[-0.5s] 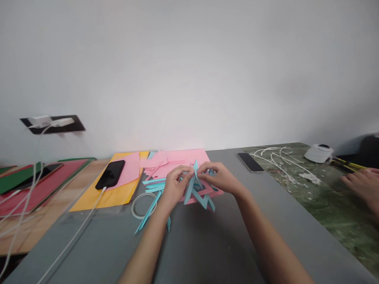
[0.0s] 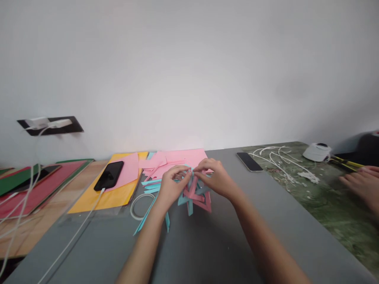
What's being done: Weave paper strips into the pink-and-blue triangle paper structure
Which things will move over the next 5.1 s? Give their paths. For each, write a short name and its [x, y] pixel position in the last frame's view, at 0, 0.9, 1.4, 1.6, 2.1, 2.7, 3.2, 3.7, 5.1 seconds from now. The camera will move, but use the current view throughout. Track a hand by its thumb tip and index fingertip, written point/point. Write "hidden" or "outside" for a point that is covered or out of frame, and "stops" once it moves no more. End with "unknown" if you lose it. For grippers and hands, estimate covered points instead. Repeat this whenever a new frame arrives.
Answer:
pink-and-blue triangle paper structure: [196, 192] [201, 188] [203, 197] stops
folded blue paper strip: hidden hidden [160, 182] [160, 182] [165, 181] [165, 173] [184, 175] [163, 180] [166, 181]
left hand: [192, 173]/[191, 170] [168, 168]/[169, 165] [140, 189]/[141, 188] [143, 189]/[146, 188] [154, 193]/[156, 188] [156, 182]/[155, 181] [173, 176]/[172, 174] [156, 182]/[155, 183] [151, 181]/[150, 181]
right hand: [197, 174]/[195, 173] [205, 163]/[202, 164] [203, 173]/[200, 174] [201, 175]/[198, 177] [209, 164]/[207, 167] [223, 154]/[220, 159] [210, 169]/[205, 167] [212, 163]/[208, 165] [218, 160]/[215, 164]

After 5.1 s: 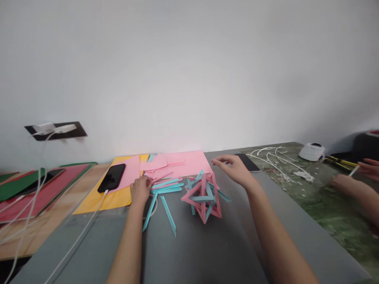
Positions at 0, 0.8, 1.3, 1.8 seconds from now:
folded pink paper strip: [162, 177] [211, 178] [242, 201] [229, 193]
left hand: [152, 182]/[151, 182] [190, 172]/[191, 176] [206, 202]/[202, 172] [203, 195]/[200, 182]
right hand: [214, 161]/[212, 165] [233, 186]/[228, 182] [269, 213]/[262, 208] [246, 197]/[241, 195]

